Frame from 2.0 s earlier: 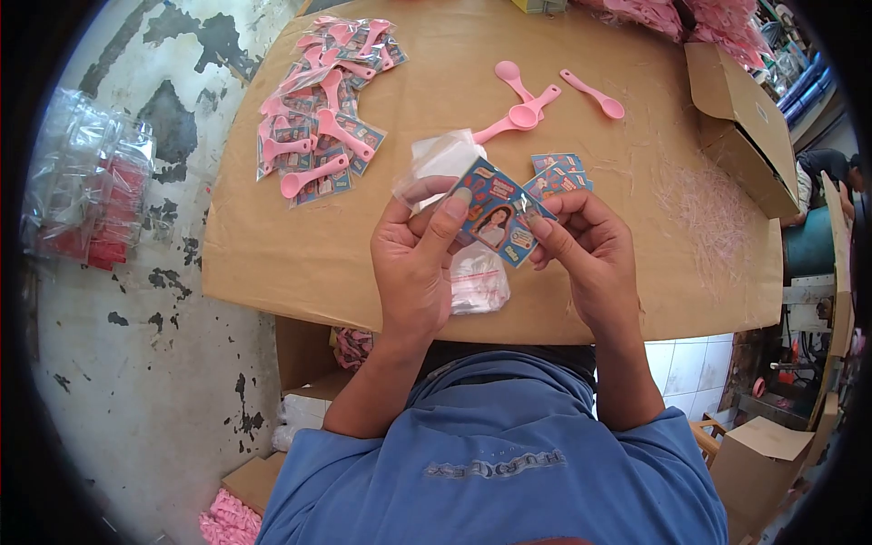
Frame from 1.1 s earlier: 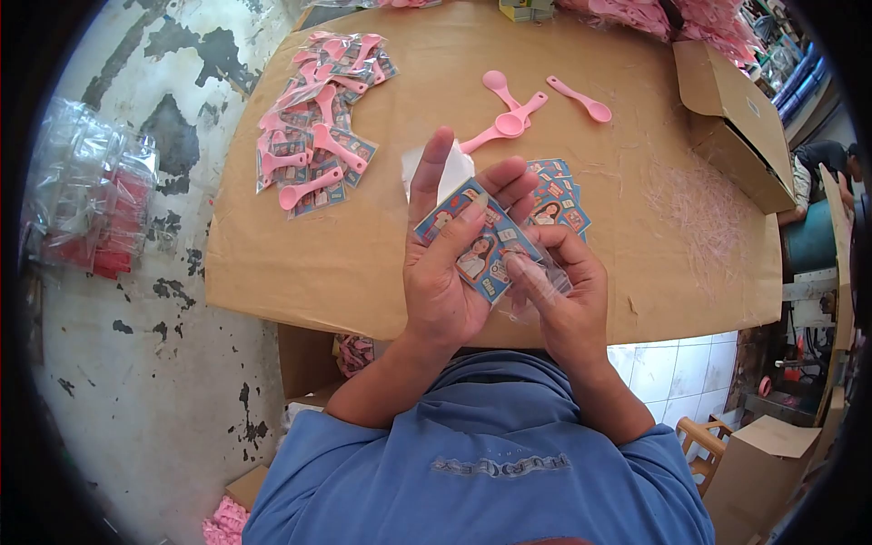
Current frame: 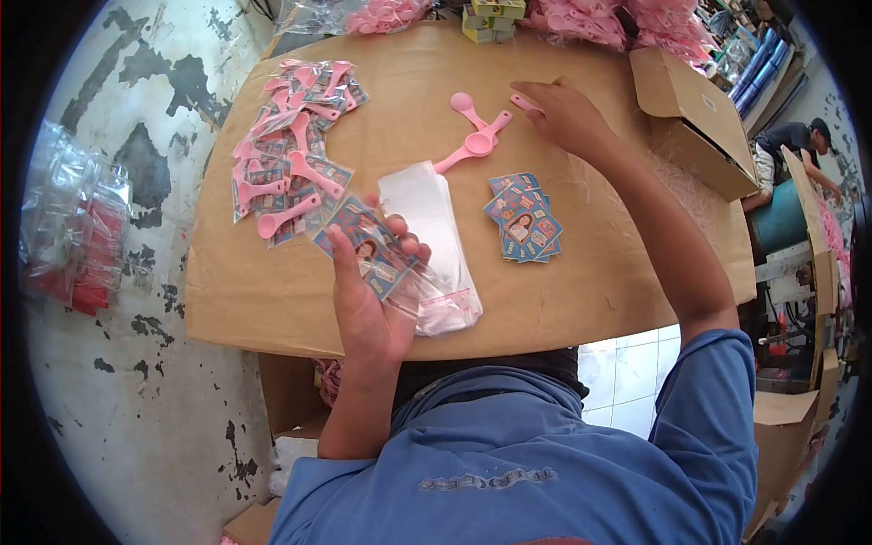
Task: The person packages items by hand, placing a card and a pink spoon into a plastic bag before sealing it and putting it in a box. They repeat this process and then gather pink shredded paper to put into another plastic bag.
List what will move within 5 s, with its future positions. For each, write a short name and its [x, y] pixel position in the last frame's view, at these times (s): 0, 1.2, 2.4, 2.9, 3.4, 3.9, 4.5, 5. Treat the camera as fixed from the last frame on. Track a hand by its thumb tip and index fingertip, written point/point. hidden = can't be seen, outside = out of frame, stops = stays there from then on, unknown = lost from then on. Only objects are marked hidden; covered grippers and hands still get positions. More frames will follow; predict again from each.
blue picture card: [365, 247] [365, 222] [487, 234] [509, 275] [503, 288] [504, 289] [499, 269] [512, 262]
clear plastic bag: [379, 256] [388, 229] [508, 262] [516, 261] [509, 263] [511, 262] [505, 256] [516, 252]
pink plastic spoon: [529, 106] [439, 250] [483, 212] [517, 238] [507, 259] [519, 270] [516, 248] [512, 229]
left hand: [323, 233]/[368, 200] [316, 223]/[351, 176] [491, 201]/[526, 184] [509, 237]/[515, 199] [509, 262]/[488, 200] [514, 278]/[510, 210] [495, 236]/[497, 216] [487, 241]/[491, 218]
right hand: [532, 109]/[519, 88] [515, 258]/[518, 247] [537, 261]/[519, 243] [525, 262]/[537, 198] [526, 224]/[528, 199] [531, 216]/[537, 200] [572, 233]/[564, 216] [546, 231]/[537, 217]

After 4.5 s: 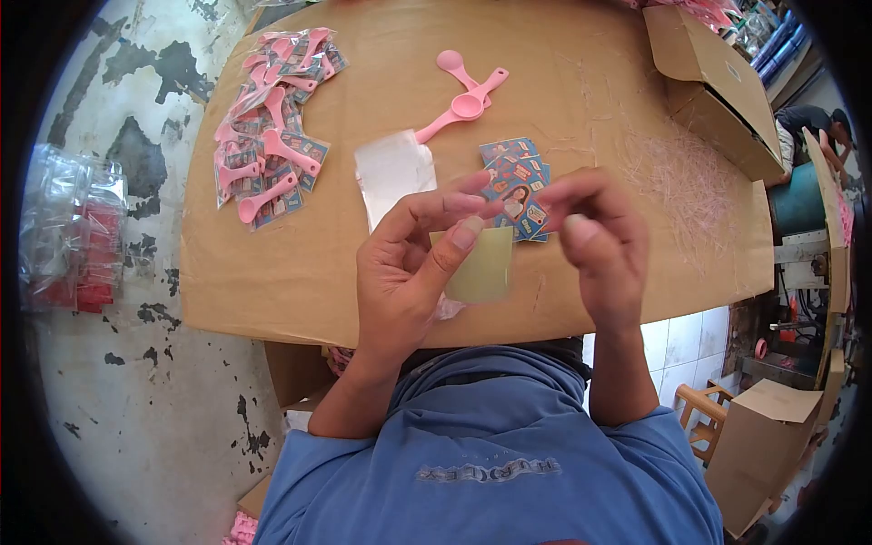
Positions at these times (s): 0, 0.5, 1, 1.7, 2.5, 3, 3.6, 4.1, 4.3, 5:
blue picture card: [476, 263] [492, 253] [492, 273] [432, 239] [236, 202] stops
clear plastic bag: [477, 252] [491, 247] [494, 272] [441, 235] [234, 204] stops
pink plastic spoon: [496, 236] [490, 215] [487, 232] [433, 235] [229, 210] stops
blue picture card: [519, 200] [519, 200] [519, 200] [519, 200] [519, 200] [519, 200] [519, 200] [519, 200] [519, 200] [536, 180]
clear plastic bag: hidden hidden hidden [380, 201] [389, 224] [389, 224] [399, 223] [396, 225] [395, 244] [384, 214]
left hand: [469, 224]/[474, 198] [461, 228]/[468, 199] [432, 246]/[444, 240] [390, 243]/[400, 205] [324, 239]/[344, 258] [342, 238]/[381, 267] [377, 236]/[385, 249] [353, 249]/[382, 252] [393, 251]/[418, 250] [382, 213]/[387, 180]
right hand: [570, 219]/[559, 197] [535, 216]/[524, 198] [535, 246]/[527, 244] [496, 241]/[492, 202] [426, 260]/[426, 249] [434, 245]/[434, 232] [449, 233]/[450, 220] [449, 262]/[427, 239] [435, 313]/[415, 288] [554, 189]/[566, 197]

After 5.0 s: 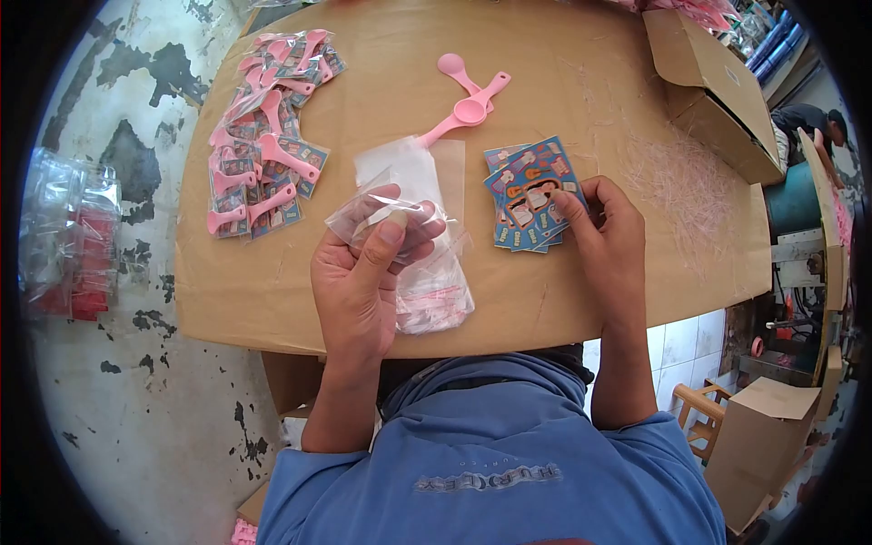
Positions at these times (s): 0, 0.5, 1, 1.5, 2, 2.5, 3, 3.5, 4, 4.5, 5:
blue picture card: [540, 187] [481, 234] [491, 243] [480, 251] [471, 238] [441, 221] [437, 261] [416, 249] [322, 241] [260, 306] [232, 303]
clear plastic bag: [388, 225] [372, 202] [378, 212] [412, 213] [413, 214] [429, 201] [444, 269] [421, 264] [323, 259] [286, 312] [260, 299]
pink plastic spoon: [489, 91] [489, 91] [489, 91] [489, 91] [489, 91] [489, 91] [489, 91] [489, 91] [489, 91] [486, 95] [488, 161]
left hand: [388, 224]/[391, 189] [389, 206]/[388, 165] [393, 206]/[386, 171] [428, 211]/[425, 171] [426, 222]/[422, 177] [459, 240]/[457, 199] [401, 224]/[352, 132] [400, 228]/[416, 156] [282, 214]/[303, 183] [217, 296]/[231, 257] [188, 320]/[193, 269]
right hand: [559, 197]/[570, 205] [509, 243]/[499, 239] [516, 254]/[510, 244] [500, 262]/[494, 249] [510, 250]/[508, 232] [487, 236]/[491, 212] [477, 272]/[485, 270] [447, 267]/[484, 247] [445, 309]/[440, 305] [508, 93]/[490, 78] [510, 191]/[510, 179]

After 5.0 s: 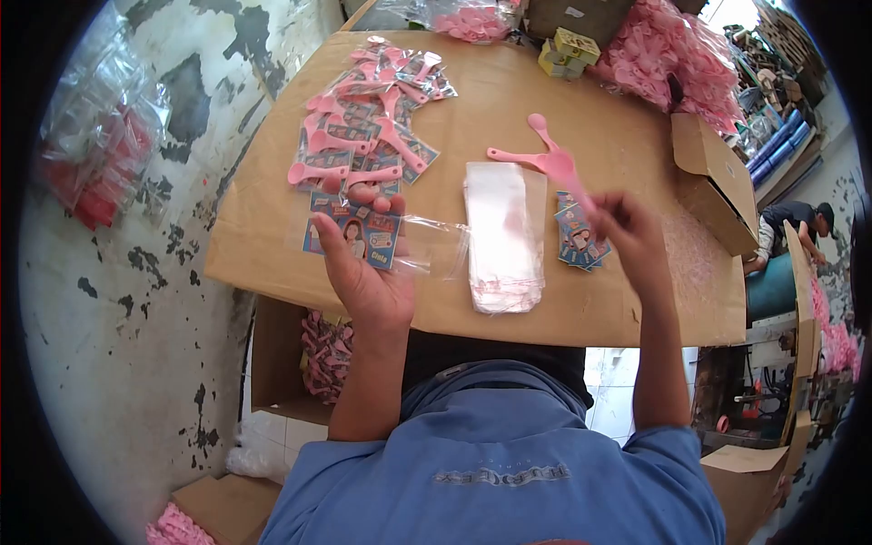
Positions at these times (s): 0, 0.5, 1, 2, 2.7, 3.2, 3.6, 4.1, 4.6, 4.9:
blue picture card: [353, 230] [426, 214] [478, 216] [486, 216] [572, 289] [573, 293] [594, 300] [603, 305] [609, 305] [603, 310]
clear plastic bag: [381, 237] [447, 229] [483, 226] [495, 232] [576, 278] [580, 280] [610, 280] [615, 284] [622, 285] [620, 289]
pink plastic spoon: [578, 191] [469, 244] [469, 211] [479, 209] [585, 246] [592, 264] [596, 276] [604, 286] [610, 281] [609, 281]
left hand: [311, 222]/[335, 181] [390, 191]/[425, 159] [459, 190]/[487, 171] [487, 183]/[519, 169] [543, 260]/[546, 219] [588, 265]/[584, 232] [602, 283]/[605, 228] [611, 290]/[611, 237] [621, 285]/[621, 236] [611, 294]/[616, 249]
right hand: [592, 212]/[589, 206] [524, 273]/[518, 254] [516, 258]/[542, 218] [577, 250]/[575, 210] [582, 283]/[597, 236] [594, 286]/[616, 240] [631, 251]/[648, 236] [643, 249]/[656, 239] [647, 261]/[660, 244] [648, 258]/[662, 247]

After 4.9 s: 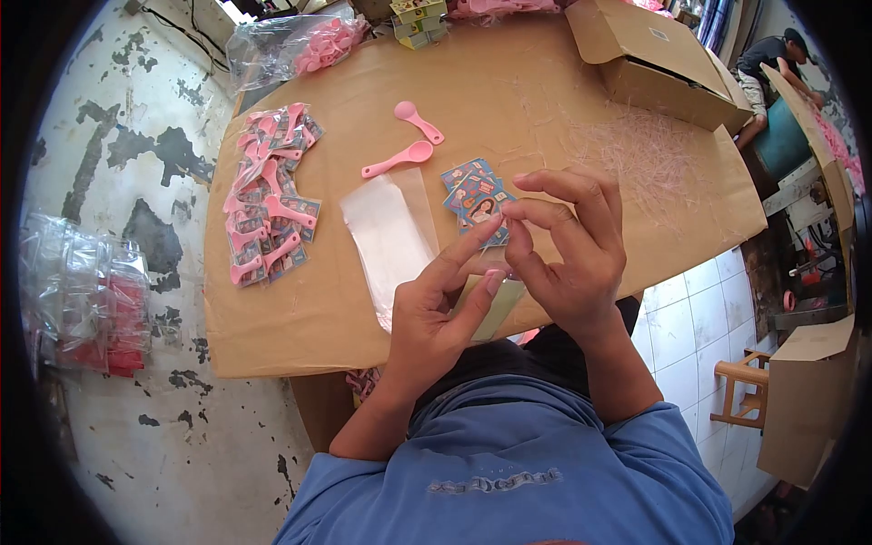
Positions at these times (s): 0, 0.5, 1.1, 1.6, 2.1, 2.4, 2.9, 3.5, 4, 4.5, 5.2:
blue picture card: [490, 307] [484, 306] [494, 302] [480, 291] [489, 274] [495, 281] [492, 297] [482, 277] [282, 249] [295, 253] [295, 253]
clear plastic bag: [493, 279] [487, 281] [497, 278] [481, 281] [488, 268] [495, 277] [493, 295] [483, 274] [280, 248] [292, 254] [292, 254]
pink plastic spoon: [487, 270] [486, 271] [503, 276] [494, 260] [484, 242] [488, 243] [482, 253] [479, 246] [283, 239] [291, 249] [291, 249]
clear plastic bag: [401, 229] [401, 229] [401, 229] [401, 229] [401, 229] [401, 229] [401, 229] [401, 229] [404, 251] [389, 267] [394, 290]
left hand: [495, 284]/[484, 225] [487, 276]/[475, 218] [498, 285]/[488, 225] [469, 260]/[469, 229] [461, 261]/[464, 232] [459, 261]/[463, 243] [445, 279]/[449, 264] [456, 290]/[461, 258] [271, 268]/[262, 244] [337, 287]/[383, 290] [376, 285]/[382, 245]
right hand: [519, 223]/[518, 207] [578, 200]/[583, 177] [526, 225]/[528, 211] [634, 216]/[631, 205] [518, 248]/[509, 241] [530, 248]/[520, 241] [524, 259]/[516, 258] [509, 259]/[522, 207] [429, 293]/[429, 270] [416, 314]/[403, 301] [501, 208]/[519, 197]

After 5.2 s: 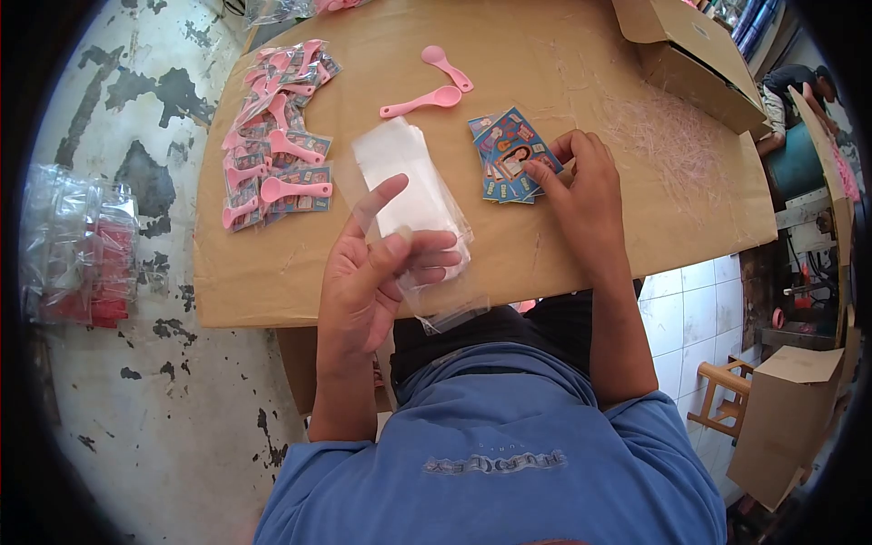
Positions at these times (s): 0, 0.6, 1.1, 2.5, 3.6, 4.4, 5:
blue picture card: [519, 154] [536, 182] [514, 201] [464, 215] [304, 223] [278, 242] [305, 203]
clear plastic bag: [406, 238] [377, 194] [424, 186] [462, 201] [310, 233] [270, 256] [310, 213]
pink plastic spoon: [446, 65] [446, 65] [446, 65] [446, 65] [446, 65] [466, 63] [436, 225]
left hand: [397, 227]/[403, 185] [390, 186]/[392, 148] [425, 178]/[418, 145] [480, 213]/[464, 157] [272, 213]/[282, 174] [237, 242]/[250, 198] [253, 205]/[278, 152]
right hand: [534, 164]/[552, 156] [561, 186]/[558, 171] [538, 212]/[535, 201] [503, 225]/[503, 214] [666, 159]/[640, 143] [484, 75]/[495, 69] [482, 252]/[471, 234]

